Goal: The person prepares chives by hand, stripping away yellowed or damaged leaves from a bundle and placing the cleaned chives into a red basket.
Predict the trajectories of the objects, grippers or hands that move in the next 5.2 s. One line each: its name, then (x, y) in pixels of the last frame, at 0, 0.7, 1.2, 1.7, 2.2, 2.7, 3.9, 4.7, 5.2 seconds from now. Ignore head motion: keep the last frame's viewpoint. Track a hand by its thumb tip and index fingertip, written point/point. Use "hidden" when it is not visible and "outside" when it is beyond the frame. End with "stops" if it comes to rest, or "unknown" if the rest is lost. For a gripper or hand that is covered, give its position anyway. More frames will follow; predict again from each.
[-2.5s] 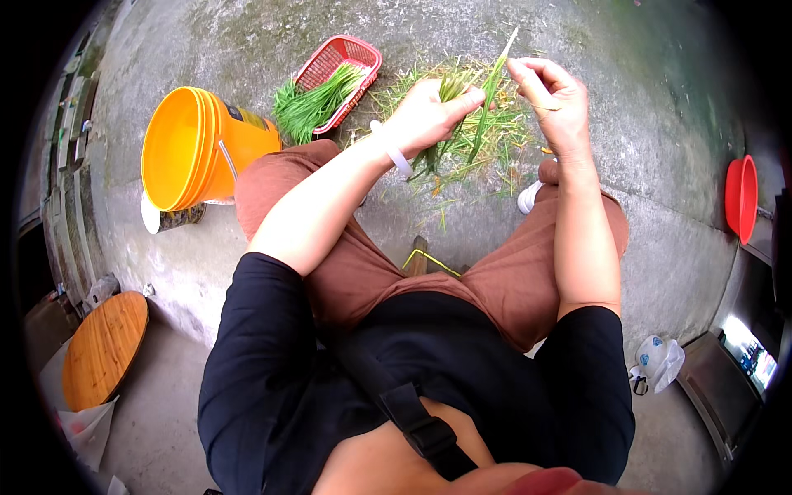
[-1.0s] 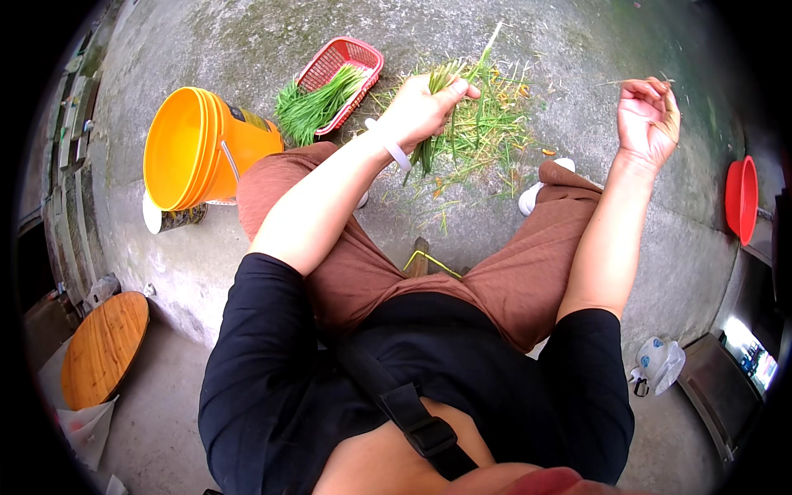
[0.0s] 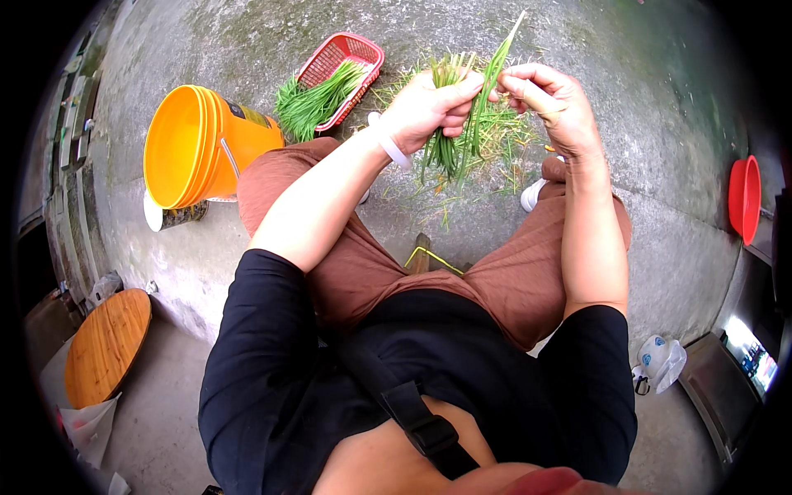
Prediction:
bunch of green chives: (445, 114) (442, 97) (412, 84) (361, 65) (408, 87) (438, 102) (460, 104) (448, 113) (394, 99)
single chive stalk: (491, 77) (498, 76) (489, 65) (416, 19) (451, 70) (481, 84) (485, 99) (483, 105) hidden
left hand: (477, 76)/(494, 97) (489, 84)/(490, 71) (438, 36)/(450, 36) (350, 4)/(343, 29) (429, 32)/(435, 42) (479, 71)/(484, 74) (488, 95)/(490, 89) (475, 73)/(486, 87) (380, 8)/(385, 20)
right hand: (509, 83)/(499, 76) (515, 80)/(507, 72) (528, 70)/(520, 68) (626, 66)/(621, 62) (505, 88)/(520, 57) (471, 94)/(472, 92) (521, 67)/(511, 70) (539, 52)/(531, 60) (519, 71)/(520, 61)

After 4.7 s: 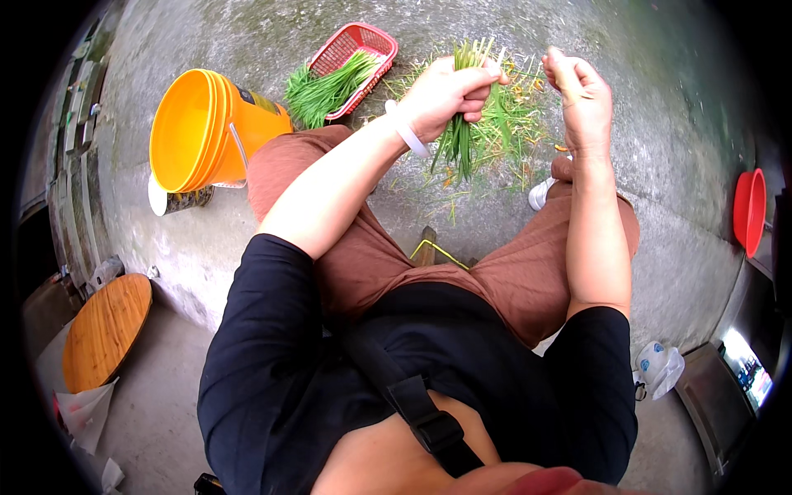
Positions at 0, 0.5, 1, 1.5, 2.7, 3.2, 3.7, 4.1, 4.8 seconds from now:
bunch of green chives: (464, 105) (411, 88) (333, 59) (348, 64) (447, 88) (439, 68) (420, 67) (377, 51) (447, 120)
single chive stalk: hidden hidden hidden hidden (493, 83) (514, 83) (540, 66) (626, 98) (485, 62)
left hand: (492, 67)/(503, 81) outside/(405, 9) (326, 6)/(355, 11) (316, 31)/(337, 37) (491, 58)/(488, 63) (478, 41)/(478, 48) (426, 7)/(427, 15) outside (467, 51)/(473, 57)
right hand: (557, 50)/(547, 58) (535, 68)/(535, 58) (504, 137)/(508, 138) (485, 128)/(486, 133) (497, 75)/(502, 73) (520, 70)/(515, 69) (571, 80)/(559, 72) (642, 88)/(637, 81) (493, 88)/(493, 82)

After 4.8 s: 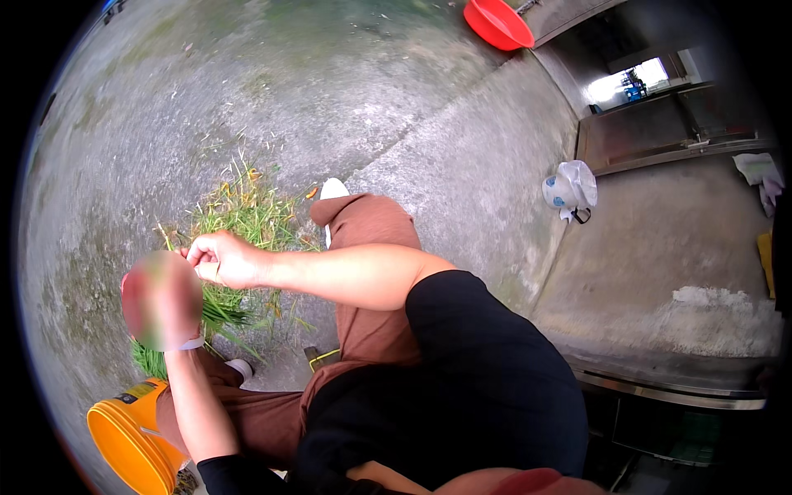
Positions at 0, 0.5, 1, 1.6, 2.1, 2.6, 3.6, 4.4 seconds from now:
bunch of green chives: (208, 309) (195, 329) (184, 317) (176, 304) stops
single chive stalk: (179, 254) (194, 255) (189, 260) (174, 272) (170, 253) (171, 251) (202, 263) (194, 261)
left hand: (168, 257)/(176, 253) (190, 273)/(194, 277) (194, 271)/(201, 269) (175, 264)/(183, 261) (168, 257)/(174, 253) stops
right hand: (196, 269)/(193, 263) (194, 247)/(189, 237) (229, 148)/(226, 139) (222, 163)/(221, 131) (208, 254)/(209, 251) (221, 239)/(217, 221) (185, 253)/(191, 251) (187, 248)/(186, 239)

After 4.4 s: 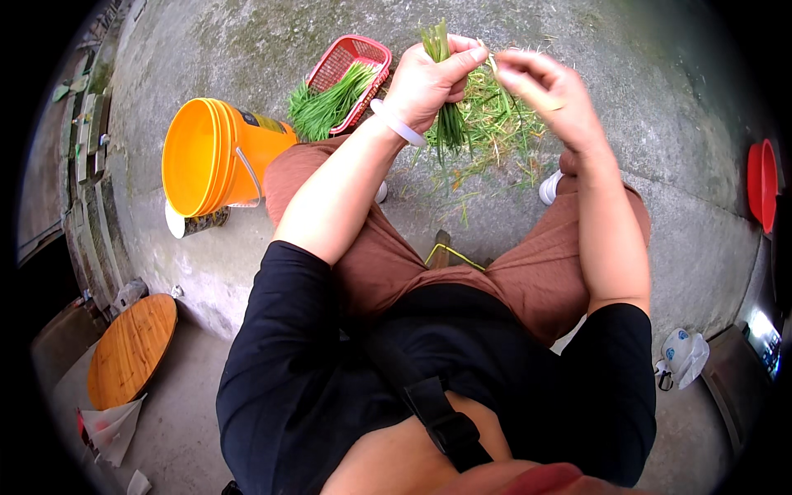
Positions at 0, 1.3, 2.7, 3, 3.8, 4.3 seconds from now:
bunch of green chives: (444, 89) (420, 56) (437, 87) (437, 93) (440, 97) (441, 88)
single chive stalk: (500, 84) (528, 85) (511, 82) (510, 77) (513, 88) (520, 88)
left hand: (481, 51)/(482, 56) (455, 38)/(452, 40) (480, 51)/(485, 50) (475, 53)/(485, 58) (483, 60)/(487, 69) (492, 78)/(492, 79)
right hand: (509, 70)/(505, 62) (510, 77)/(507, 76) (499, 79)/(498, 71) (502, 75)/(499, 65) (501, 80)/(489, 87) (508, 71)/(496, 68)

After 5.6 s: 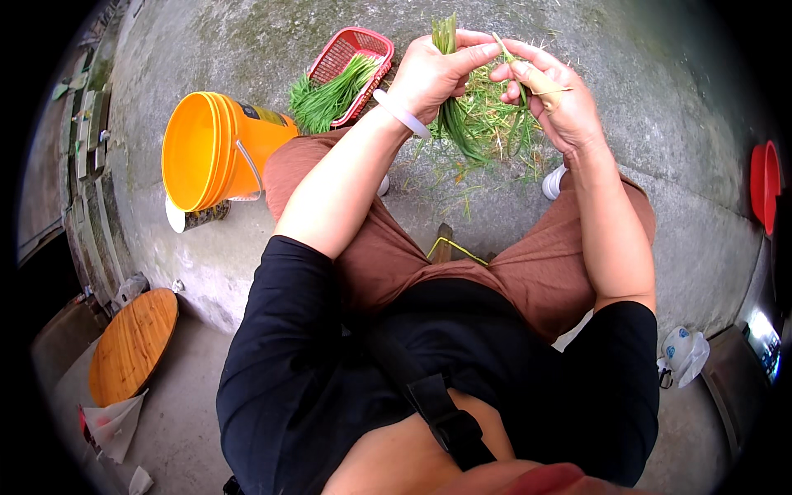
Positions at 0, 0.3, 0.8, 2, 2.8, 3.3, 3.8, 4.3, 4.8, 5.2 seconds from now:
bunch of green chives: (448, 87) (418, 60) (439, 75) (435, 59) (441, 89) (457, 101) (366, 76) (301, 94) (318, 62) (333, 60)
single chive stalk: (517, 77) (522, 85) (516, 70) (524, 71) (503, 69) (498, 73) hidden hidden hidden hidden
left hand: (493, 50)/(495, 46) (459, 26)/(456, 29) (491, 58)/(489, 42) (471, 47)/(474, 50) (451, 30)/(461, 40) (466, 37)/(485, 52) (300, 5)/(315, 22) (286, 45)/(313, 32) (270, 55)/(303, 45) (289, 53)/(322, 46)
right hand: (516, 63)/(500, 45) (519, 64)/(499, 48) (513, 70)/(513, 37) (516, 68)/(515, 67) (498, 72)/(501, 71) (495, 75)/(496, 78) (523, 118)/(526, 117) (494, 158)/(499, 151) (463, 101)/(465, 85) (452, 172)/(454, 172)

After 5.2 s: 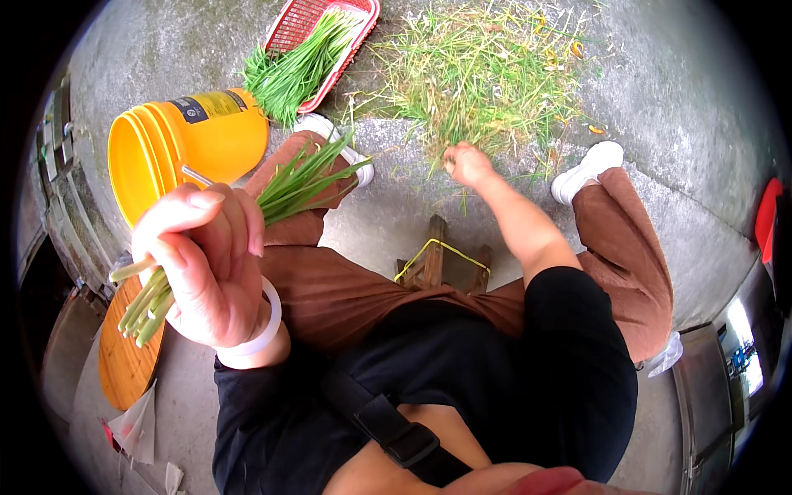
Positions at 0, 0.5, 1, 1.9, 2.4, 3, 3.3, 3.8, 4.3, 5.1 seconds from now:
bunch of green chives: (241, 225) (241, 182) (270, 213) (441, 207) (448, 218) (447, 166) stops
single chive stalk: hidden hidden hidden (549, 156) (553, 181) (544, 173) (529, 167) stops
left hand: (155, 259)/(205, 198) (148, 232)/(219, 173) (310, 169)/(347, 144) (545, 182)/(532, 172) (554, 219)/(532, 204) (523, 192)/(505, 170) (506, 180)/(484, 156) (509, 190)/(477, 163) stops
right hand: (449, 158)/(450, 156) (507, 62)/(512, 56) (558, 70)/(563, 68) (663, 141)/(644, 120) (610, 188)/(599, 112) (696, 158)/(683, 124) (736, 167)/(732, 131) (547, 187)/(550, 160) (559, 189)/(552, 162) (561, 187)/(549, 161)

